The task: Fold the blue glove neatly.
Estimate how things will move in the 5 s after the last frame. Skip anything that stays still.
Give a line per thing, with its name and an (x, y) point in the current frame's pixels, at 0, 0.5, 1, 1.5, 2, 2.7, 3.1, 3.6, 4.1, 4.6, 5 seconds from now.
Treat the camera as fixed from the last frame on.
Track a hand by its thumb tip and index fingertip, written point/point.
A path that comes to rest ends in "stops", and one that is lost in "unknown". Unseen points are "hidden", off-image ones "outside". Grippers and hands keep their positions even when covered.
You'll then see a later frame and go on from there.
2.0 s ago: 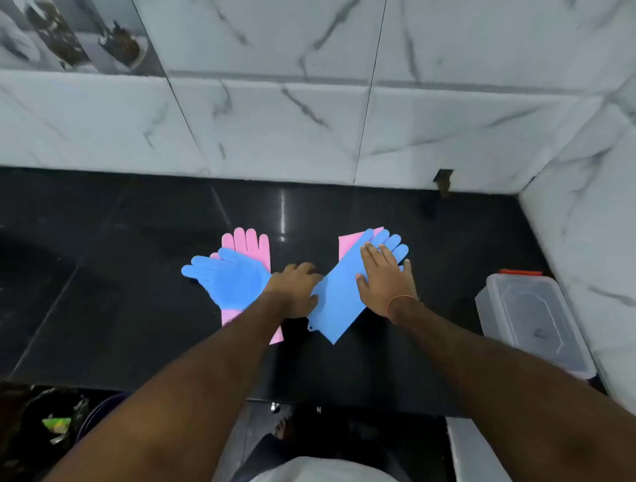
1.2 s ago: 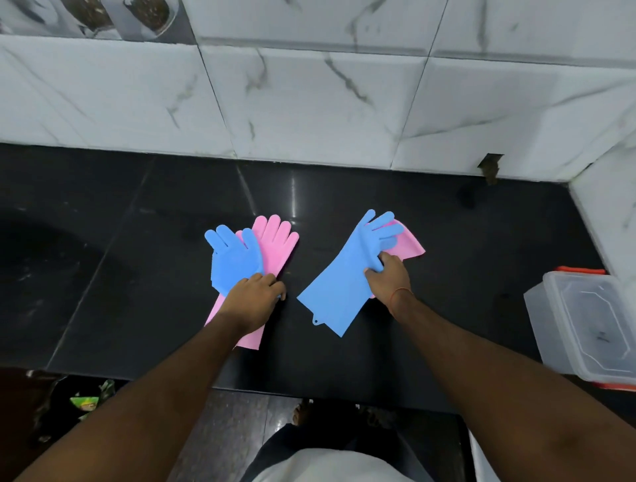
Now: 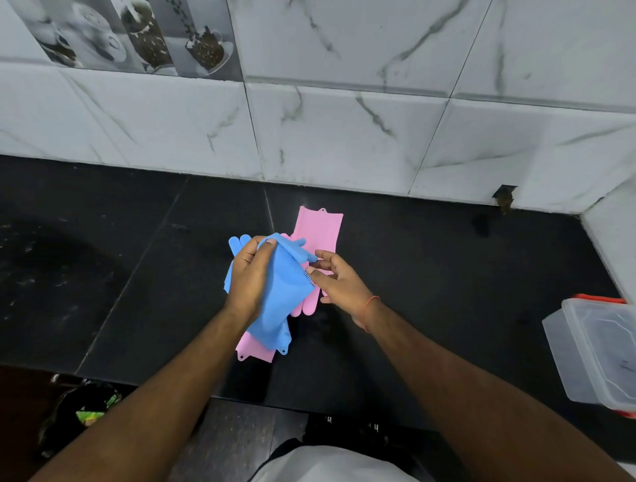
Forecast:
blue silicone glove: (281, 288) (372, 301) (401, 323) (394, 334) (411, 324) (462, 331) stops
blue silicone glove: (236, 260) (236, 260) (236, 260) (236, 260) (236, 260) (236, 260) (236, 260) (230, 285) (223, 278) (371, 294) (398, 322)
left hand: (273, 243)/(281, 252) (352, 266)/(360, 260) (379, 320)/(371, 290) (373, 337)/(367, 306) (398, 327)/(392, 295) (445, 327)/(439, 299) (328, 304)/(319, 278) (233, 294)/(229, 294) (233, 262)/(249, 252) (349, 259)/(343, 243) (360, 280)/(351, 251)
right hand: (309, 267)/(313, 253) (380, 287)/(372, 281) (419, 345)/(418, 335) (418, 335)/(419, 325) (434, 322)/(434, 309) (476, 330)/(484, 309) (379, 323)/(377, 302) (265, 317)/(282, 306) (282, 317)/(271, 303) (376, 309)/(378, 300) (395, 353)/(403, 347)

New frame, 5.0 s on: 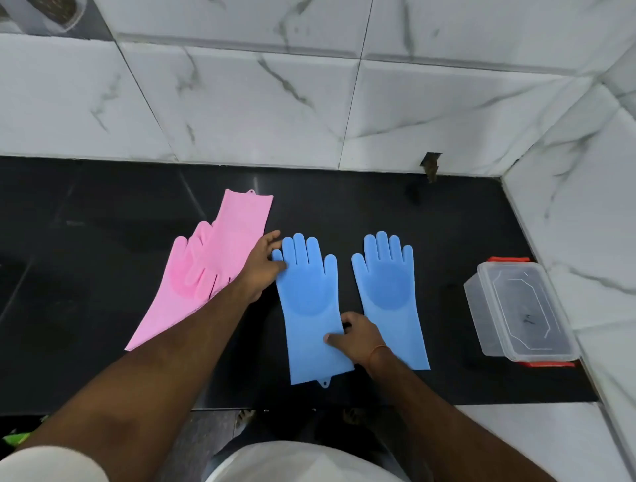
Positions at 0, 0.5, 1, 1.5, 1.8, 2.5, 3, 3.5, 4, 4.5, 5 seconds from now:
blue silicone glove: (391, 301) (391, 301) (391, 301) (391, 301) (391, 301) (391, 301) (391, 301) (389, 315) (381, 311) (317, 288) (307, 294)
blue silicone glove: (311, 310) (308, 311) (308, 308) (308, 306) (309, 297) (309, 294) (309, 294) (309, 294) (309, 294) (309, 294) hidden
pink silicone glove: (236, 237) (236, 237) (236, 237) (236, 237) (236, 237) (225, 243) stops
left hand: (286, 265)/(277, 234) (333, 295)/(333, 265) (335, 292)/(333, 262) (331, 287)/(327, 256) (278, 274)/(280, 250) (198, 280)/(200, 257) (329, 286)/(331, 258) (432, 274)/(415, 252) (396, 263)/(397, 241) (290, 242)/(288, 247) (276, 257)/(274, 257)
right hand: (324, 336)/(333, 328) (319, 333)/(329, 329) (319, 328)/(330, 323) (315, 324)/(332, 289) (291, 314)/(300, 283) (233, 302)/(238, 273) (329, 301)/(334, 284) (405, 333)/(422, 312) (397, 334)/(397, 319) (316, 323)/(311, 304) (289, 337)/(284, 316)

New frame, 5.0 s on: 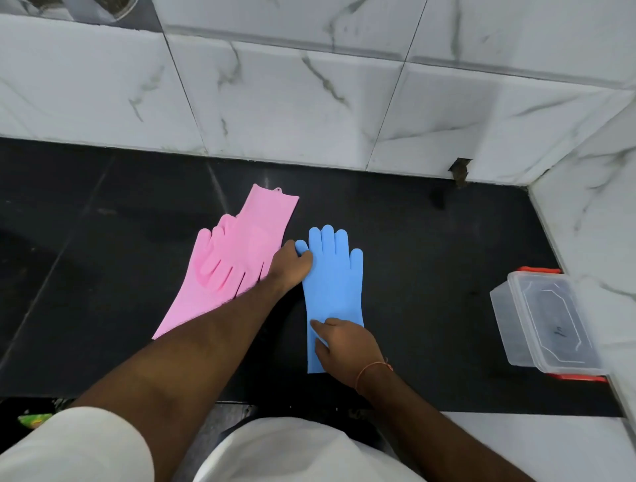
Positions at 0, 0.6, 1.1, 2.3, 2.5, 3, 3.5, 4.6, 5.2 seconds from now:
blue silicone glove: (334, 294) (329, 300) (333, 302) (337, 306) (338, 307) (342, 346) (340, 320) (372, 300) (474, 289)
blue silicone glove: hidden hidden hidden hidden hidden (337, 354) (338, 323) (369, 303) (471, 292)
left hand: (305, 255)/(303, 255) (307, 268)/(294, 267) (309, 348)/(304, 355) (298, 346)/(310, 332) (301, 343)/(311, 332) (306, 387)/(313, 389) (301, 314)/(304, 327) (344, 303)/(328, 276) (409, 283)/(394, 267)
right hand: (319, 335)/(312, 314) (347, 332)/(348, 327) (361, 347)/(367, 352) (375, 344)/(365, 331) (375, 345)/(363, 334) (374, 386)/(369, 384) (358, 313)/(361, 317) (362, 305)/(366, 297) (431, 289)/(437, 285)

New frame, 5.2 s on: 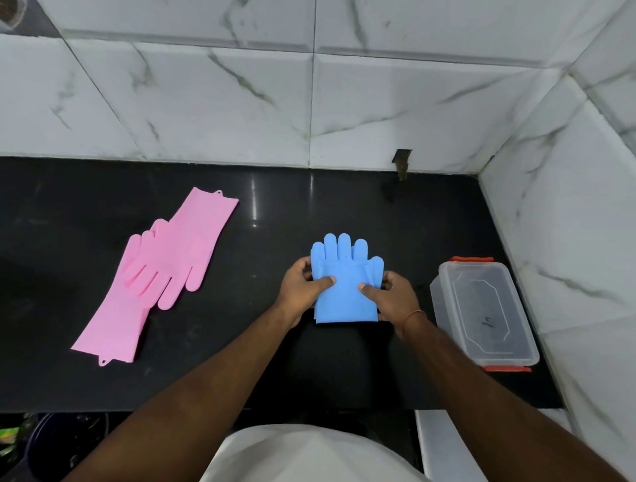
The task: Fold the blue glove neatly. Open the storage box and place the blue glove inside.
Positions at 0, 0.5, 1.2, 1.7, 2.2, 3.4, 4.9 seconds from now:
blue silicone glove: (346, 282) (364, 309) (369, 301) stops
blue silicone glove: (346, 285) (364, 311) (365, 303) stops
clear plastic box with red clips: (481, 314) (481, 314) (481, 318) (481, 318) (486, 318) (442, 312) (469, 316)
clear plastic lid: (487, 313) (487, 313) (489, 317) (486, 316) (487, 315) (443, 309) (544, 291)
left hand: (334, 279)/(323, 264) (359, 292)/(322, 270) (486, 266)/(479, 268) (473, 250)/(462, 271) (445, 310)/(428, 298) (410, 315)/(414, 325) (465, 278)/(436, 262)
right hand: (360, 284)/(368, 280) (377, 317)/(399, 301) (504, 363)/(479, 372) (501, 372)/(471, 362) (557, 361)/(554, 355) (472, 316)/(476, 316) (583, 330)/(577, 325)

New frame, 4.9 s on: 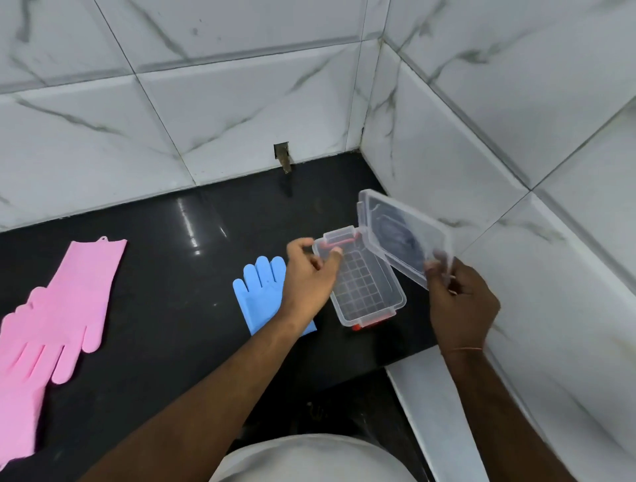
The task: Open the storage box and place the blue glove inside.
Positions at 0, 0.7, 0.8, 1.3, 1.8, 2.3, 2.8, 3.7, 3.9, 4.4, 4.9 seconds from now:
blue silicone glove: (263, 294) (263, 294) (263, 294) (263, 294) (263, 294) (275, 305) (252, 307) (324, 263) (336, 268) (343, 267) (329, 262)
blue silicone glove: (261, 296) (261, 296) (261, 296) (261, 296) (261, 296) (273, 308) (251, 310) (321, 266) (333, 271) (340, 270) (323, 264)
clear plastic box with red clips: (360, 279) (374, 262) (374, 262) (335, 280) (337, 277) (342, 282) stops
clear plastic lid: (405, 237) (405, 256) (404, 257) (404, 268) (405, 275) stops
left hand: (338, 246)/(316, 240) (339, 268)/(343, 270) (338, 266)/(338, 284) (313, 314)/(322, 342) (315, 296)/(310, 341) (271, 297)/(252, 253) (247, 304)/(241, 284) (318, 245)/(311, 217) (331, 250)/(326, 221) (340, 249)/(333, 218) (299, 257)/(295, 250)
right hand: (434, 260)/(433, 256) (419, 287)/(422, 280) (420, 288)/(421, 282) (412, 297)/(411, 296) (399, 319)/(420, 322) (279, 339)/(281, 339) (256, 322)/(270, 310) (330, 287)/(342, 277) (342, 294)/(350, 285) (350, 290)/(356, 285) (341, 278)/(348, 255)

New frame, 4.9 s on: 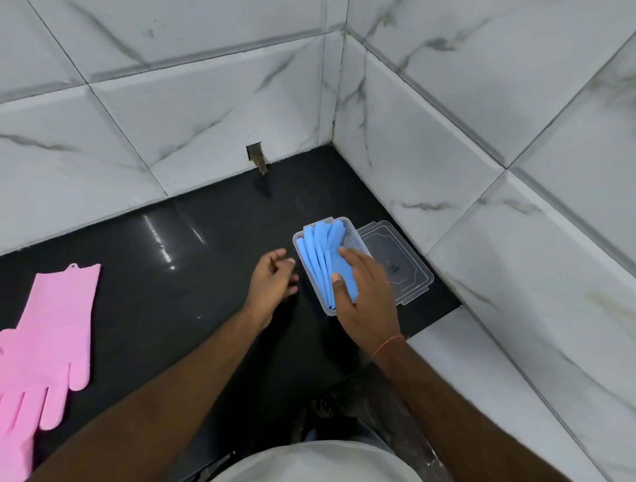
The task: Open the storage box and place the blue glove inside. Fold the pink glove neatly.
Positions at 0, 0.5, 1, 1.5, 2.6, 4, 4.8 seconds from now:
blue silicone glove: (326, 260) (322, 253) (322, 263) (321, 270) (342, 275) stops
blue silicone glove: (320, 263) (319, 258) (321, 267) (318, 274) (340, 278) stops
pink silicone glove: (50, 340) (50, 340) (50, 340) (50, 340) (50, 340) (149, 367) (165, 395)
clear plastic box with red clips: (332, 266) (335, 267) (334, 269) (331, 280) (345, 273) stops
left hand: (290, 259)/(285, 252) (307, 266)/(306, 269) (307, 269)/(304, 271) (308, 273)/(300, 250) (179, 333)/(184, 324) (82, 343)/(98, 333) (163, 346)/(162, 318)
right hand: (338, 274)/(342, 251) (318, 271)/(307, 248) (315, 269)/(309, 264) (312, 289)/(311, 286) (170, 332)/(153, 323) (135, 382)/(144, 354) (171, 406)/(194, 406)

